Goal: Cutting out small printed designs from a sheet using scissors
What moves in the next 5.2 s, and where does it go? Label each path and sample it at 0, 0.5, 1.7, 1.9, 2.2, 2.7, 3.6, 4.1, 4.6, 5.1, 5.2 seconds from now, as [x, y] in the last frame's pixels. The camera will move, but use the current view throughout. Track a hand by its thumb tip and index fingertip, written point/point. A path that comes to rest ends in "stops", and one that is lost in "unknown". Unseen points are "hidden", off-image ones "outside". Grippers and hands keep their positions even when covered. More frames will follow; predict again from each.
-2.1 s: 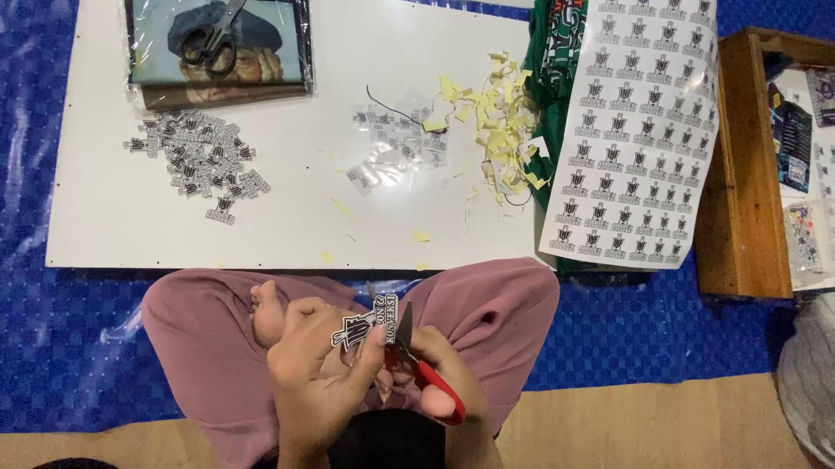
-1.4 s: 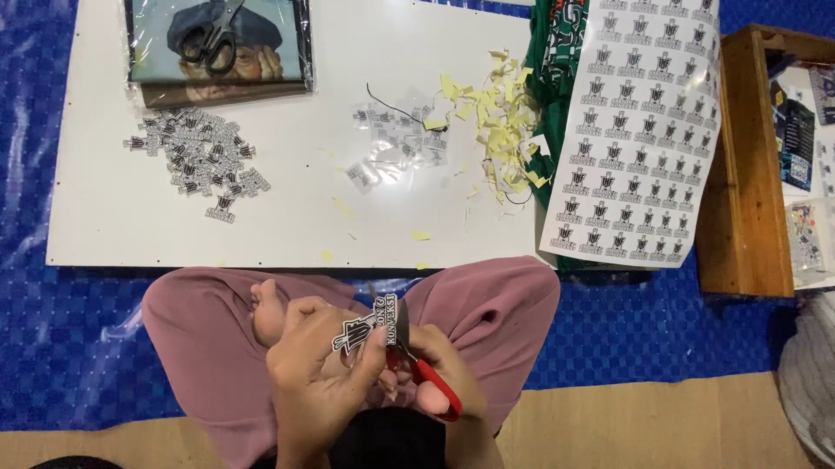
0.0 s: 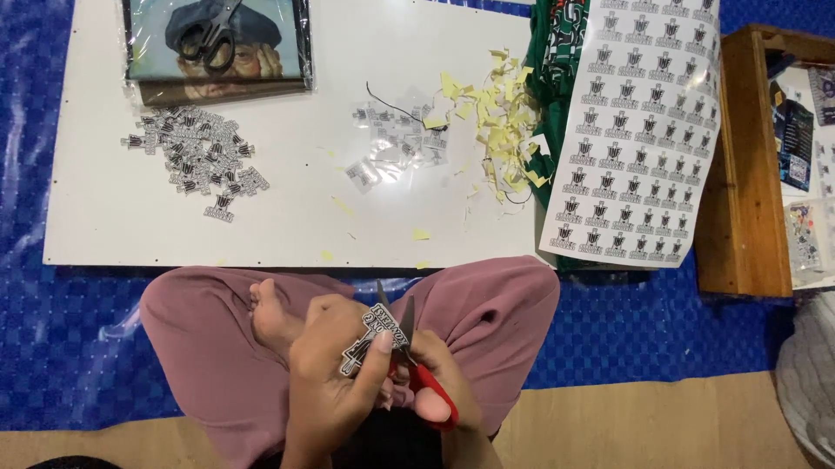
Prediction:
black-and-white logo sticker: [373, 337] [370, 342] [374, 303] [382, 310] [383, 311] [388, 313] [387, 321] [380, 321] [377, 332] [385, 345] [388, 345]
left hand: [388, 342]/[388, 339] [386, 349]/[387, 348] [384, 325]/[387, 315] [387, 331]/[392, 324] [391, 331]/[395, 330] [398, 334]/[403, 327] [393, 345]/[395, 336] [385, 345]/[383, 359] [390, 349]/[390, 358] [400, 358]/[397, 364] [402, 355]/[403, 366]
right hand: [434, 399]/[375, 369] [442, 411]/[376, 372] [425, 401]/[367, 337] [419, 400]/[372, 340] [391, 356]/[370, 348] [440, 409]/[380, 340] [392, 375]/[369, 356] [384, 367]/[385, 375] [413, 398]/[379, 367] [446, 414]/[392, 372] [419, 405]/[404, 379]

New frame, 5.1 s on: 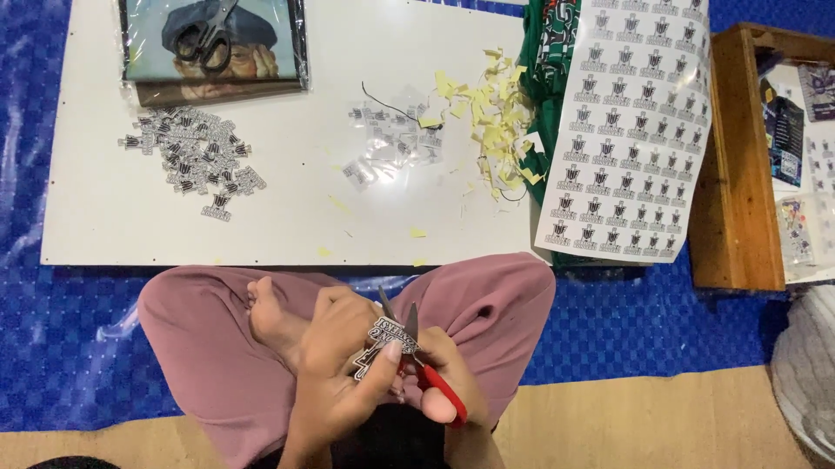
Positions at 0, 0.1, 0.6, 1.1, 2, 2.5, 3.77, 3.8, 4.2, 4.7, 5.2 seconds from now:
red-handled scissors: [414, 361] [415, 360] [420, 362] [419, 365] [482, 314] [461, 309] [407, 364] stops
black-and-white logo sticker: [384, 343] [386, 343] [397, 343] [400, 348] [394, 335] [391, 310] [375, 330] [375, 330] [376, 337] stops
left hand: [398, 356]/[395, 362] [400, 352]/[402, 364] [407, 350]/[415, 361] [408, 357]/[404, 383] [397, 351]/[390, 341] [394, 311]/[396, 305] [387, 320]/[377, 344] [388, 320]/[377, 345] [387, 322]/[381, 337] stops
right hand: [444, 411]/[390, 370] [418, 402]/[402, 377] [405, 376]/[397, 368] [444, 417]/[386, 376] [432, 345]/[454, 298] [419, 335]/[434, 300] [406, 434]/[374, 346] [408, 434]/[376, 347] [414, 436]/[378, 355] [415, 439]/[377, 356] [421, 429]/[384, 360]

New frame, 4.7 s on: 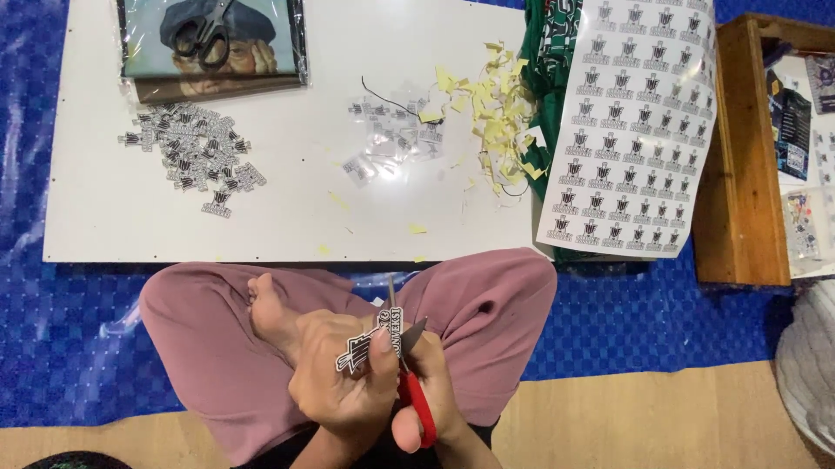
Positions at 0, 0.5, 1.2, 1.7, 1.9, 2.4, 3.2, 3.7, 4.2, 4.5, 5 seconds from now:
red-handled scissors: [404, 371] [407, 368] [408, 376] [409, 372] [407, 371] [407, 367] [411, 330] [408, 316] [405, 326] stops
black-and-white logo sticker: [373, 341] [377, 340] [374, 346] [371, 340] [368, 339] [367, 337] [389, 304] [394, 289] [378, 294] [367, 298] [379, 302]
left hand: [384, 326]/[377, 343] [388, 324]/[381, 345] [384, 337]/[376, 357] [384, 336]/[371, 340] [381, 337]/[369, 342] [382, 338]/[372, 337] [396, 310]/[395, 314] [394, 294]/[399, 304] [386, 297]/[382, 297] [380, 295]/[374, 296] [391, 301]/[383, 297]
right hand: [412, 445]/[376, 359] [418, 435]/[382, 363] [430, 443]/[373, 359] [445, 432]/[372, 376] [444, 430]/[374, 379] [443, 425]/[377, 374] [395, 335]/[385, 327] [410, 355]/[379, 308] [410, 363]/[369, 317] [376, 339]/[360, 319] [410, 372]/[378, 318]

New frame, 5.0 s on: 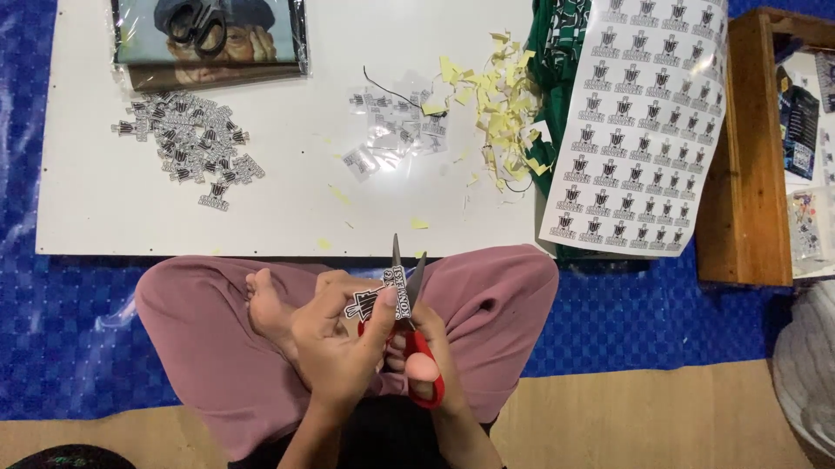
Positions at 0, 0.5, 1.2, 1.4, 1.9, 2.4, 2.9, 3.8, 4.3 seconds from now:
red-handled scissors: [408, 328] [410, 330] [409, 341] [409, 342] [409, 342] [411, 343] stops
black-and-white logo sticker: [381, 298] [382, 301] [378, 313] [377, 314] [378, 316] [382, 318] [381, 322] stops
left hand: [393, 298]/[386, 293] [394, 299]/[386, 296] [390, 313]/[383, 306] [388, 314]/[383, 308] [392, 316]/[386, 310] [396, 318]/[389, 314] [394, 323]/[389, 317] [397, 325]/[387, 327] [394, 327]/[385, 328]
right hand: [413, 371]/[379, 312] [395, 337]/[391, 333] [389, 326]/[386, 339] [389, 358]/[383, 342] [416, 373]/[386, 329] [445, 395]/[383, 327] [440, 394]/[382, 327] [435, 388]/[388, 331] [402, 363]/[383, 338]

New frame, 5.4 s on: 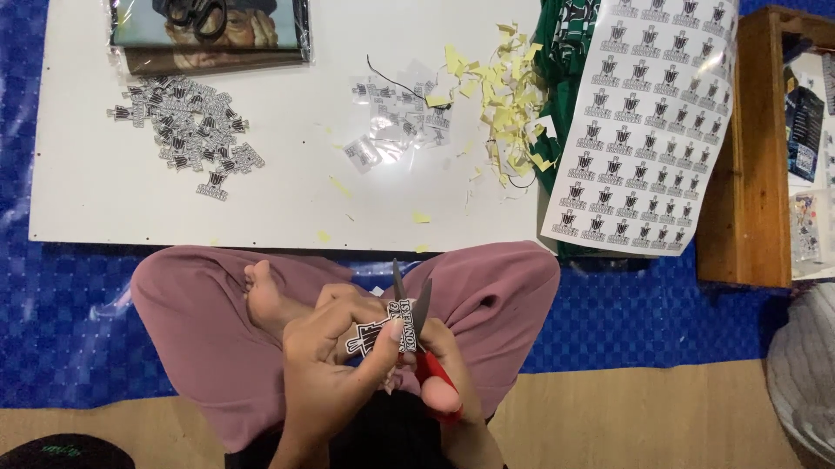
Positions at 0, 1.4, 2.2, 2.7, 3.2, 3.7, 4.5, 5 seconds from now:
left hand: [398, 334]/[391, 336] [395, 338]/[390, 345] [396, 340]/[392, 344] [400, 341]/[394, 349] [402, 341]/[394, 353] [398, 342]/[391, 354] [400, 342]/[393, 354] [401, 339]/[397, 351]
right hand: [397, 345]/[386, 341] [451, 402]/[379, 339] [457, 399]/[386, 326] [443, 395]/[386, 331] [448, 392]/[391, 328] [433, 392]/[386, 328] [443, 394]/[388, 334] [447, 393]/[382, 338]

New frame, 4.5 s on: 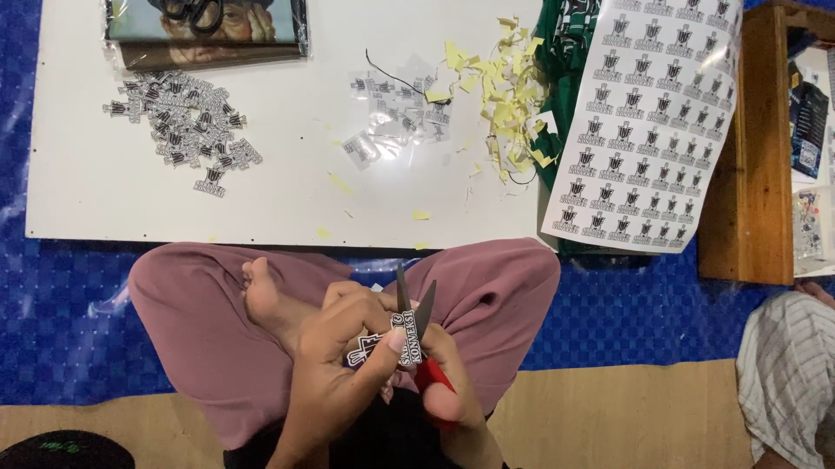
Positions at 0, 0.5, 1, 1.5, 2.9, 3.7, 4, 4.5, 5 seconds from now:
red-handled scissors: [420, 358] [421, 357] [423, 351] [470, 294] [472, 217] [443, 213] [362, 204] [367, 217] [367, 217]
black-and-white logo sticker: [389, 343] [394, 341] [392, 328] [389, 318] [300, 178] stops
left hand: [401, 343]/[393, 355] [402, 340]/[398, 352] [402, 335]/[397, 329] [402, 326]/[399, 310] [398, 219]/[333, 180] [376, 168]/[380, 141] [353, 191]/[334, 165] [348, 191]/[347, 163] [349, 190]/[348, 159]
right hand: [444, 396]/[388, 333] [448, 395]/[382, 337] [450, 392]/[387, 328] [420, 321]/[440, 287] [459, 215]/[464, 204] [422, 225]/[456, 190] [357, 232]/[365, 206] [383, 204]/[381, 162] [471, 143]/[489, 115]

